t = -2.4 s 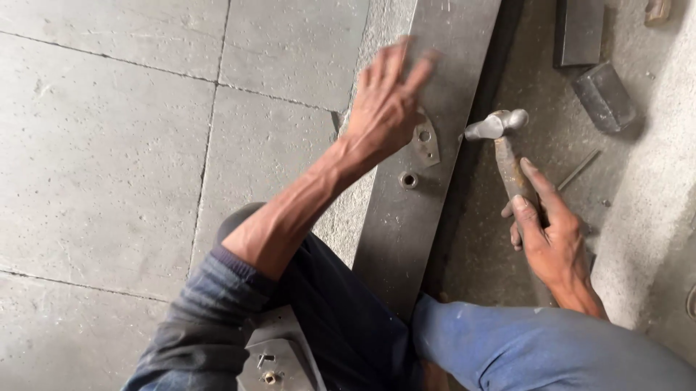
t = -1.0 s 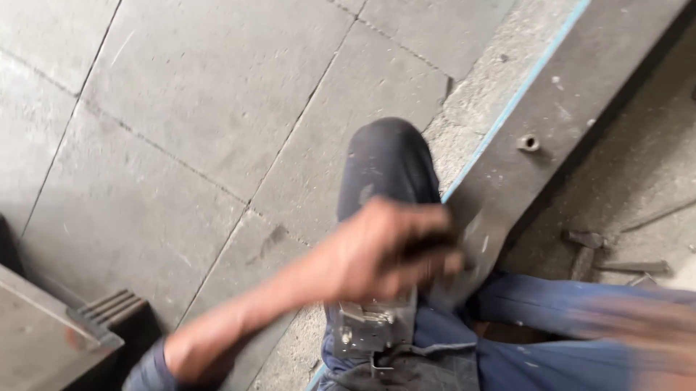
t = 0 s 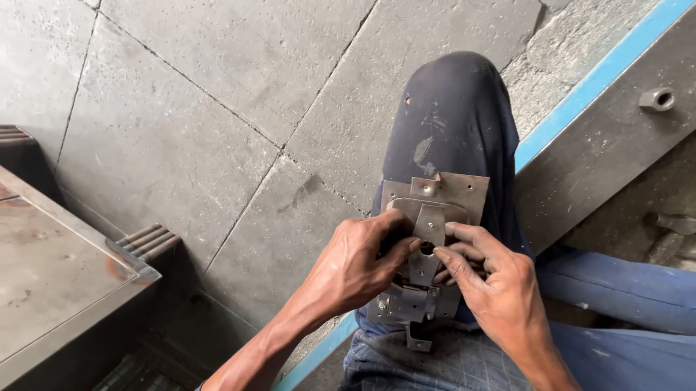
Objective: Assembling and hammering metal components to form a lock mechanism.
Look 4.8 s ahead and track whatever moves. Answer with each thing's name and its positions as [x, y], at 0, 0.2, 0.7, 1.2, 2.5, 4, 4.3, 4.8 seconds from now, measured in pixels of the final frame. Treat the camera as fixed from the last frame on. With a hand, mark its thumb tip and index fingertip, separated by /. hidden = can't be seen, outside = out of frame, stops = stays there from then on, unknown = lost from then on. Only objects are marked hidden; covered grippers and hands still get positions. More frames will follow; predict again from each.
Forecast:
small tapered metal plate with holes: [427, 245] [428, 244] [430, 246] [438, 252] hidden [460, 214] stops
rectangular metal lock body: [427, 252] [429, 252] [428, 257] [438, 257] [450, 257] [453, 227] stops
left hand: [417, 243]/[401, 246] [418, 243]/[401, 245] [404, 229]/[372, 219] [432, 247]/[409, 217] [466, 209]/[448, 203] [428, 177]/[406, 188] [428, 177]/[407, 187] [433, 181]/[414, 182]
right hand: [441, 254]/[446, 227] [441, 254]/[448, 228] [472, 248]/[501, 223] [454, 255]/[490, 222] [480, 287]/[471, 273] [471, 207]/[473, 186] [469, 205]/[481, 185] [482, 224]/[519, 187]

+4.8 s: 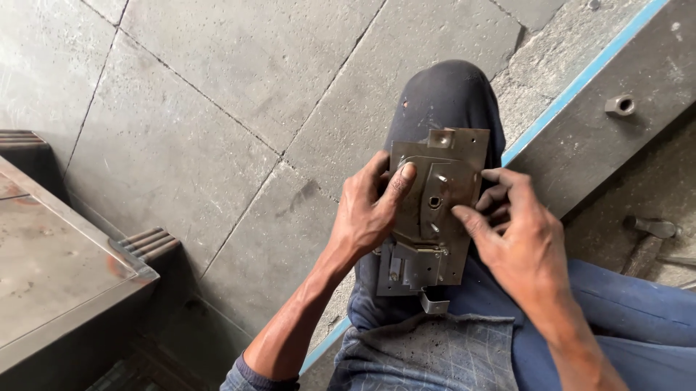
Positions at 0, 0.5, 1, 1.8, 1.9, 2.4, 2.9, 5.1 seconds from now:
small tapered metal plate with holes: [436, 202] [434, 201] [441, 224] [424, 222] [428, 220] [421, 220] [449, 213] [421, 188]
rectangular metal lock body: [432, 213] [431, 212] [440, 227] [426, 226] [429, 225] [419, 232] [444, 217] [420, 196]
left hand: [412, 169]/[397, 174] [431, 185]/[400, 177] [436, 214]/[419, 191] [431, 188]/[411, 181] [431, 187]/[413, 177] [401, 201]/[396, 190] [418, 215]/[416, 199] [423, 189]/[389, 150]
right hand: [459, 212]/[492, 179] [448, 223]/[488, 177] [444, 249]/[476, 207] [429, 245]/[446, 203] [434, 244]/[445, 198] [474, 230]/[492, 212] [441, 227]/[465, 184] unknown

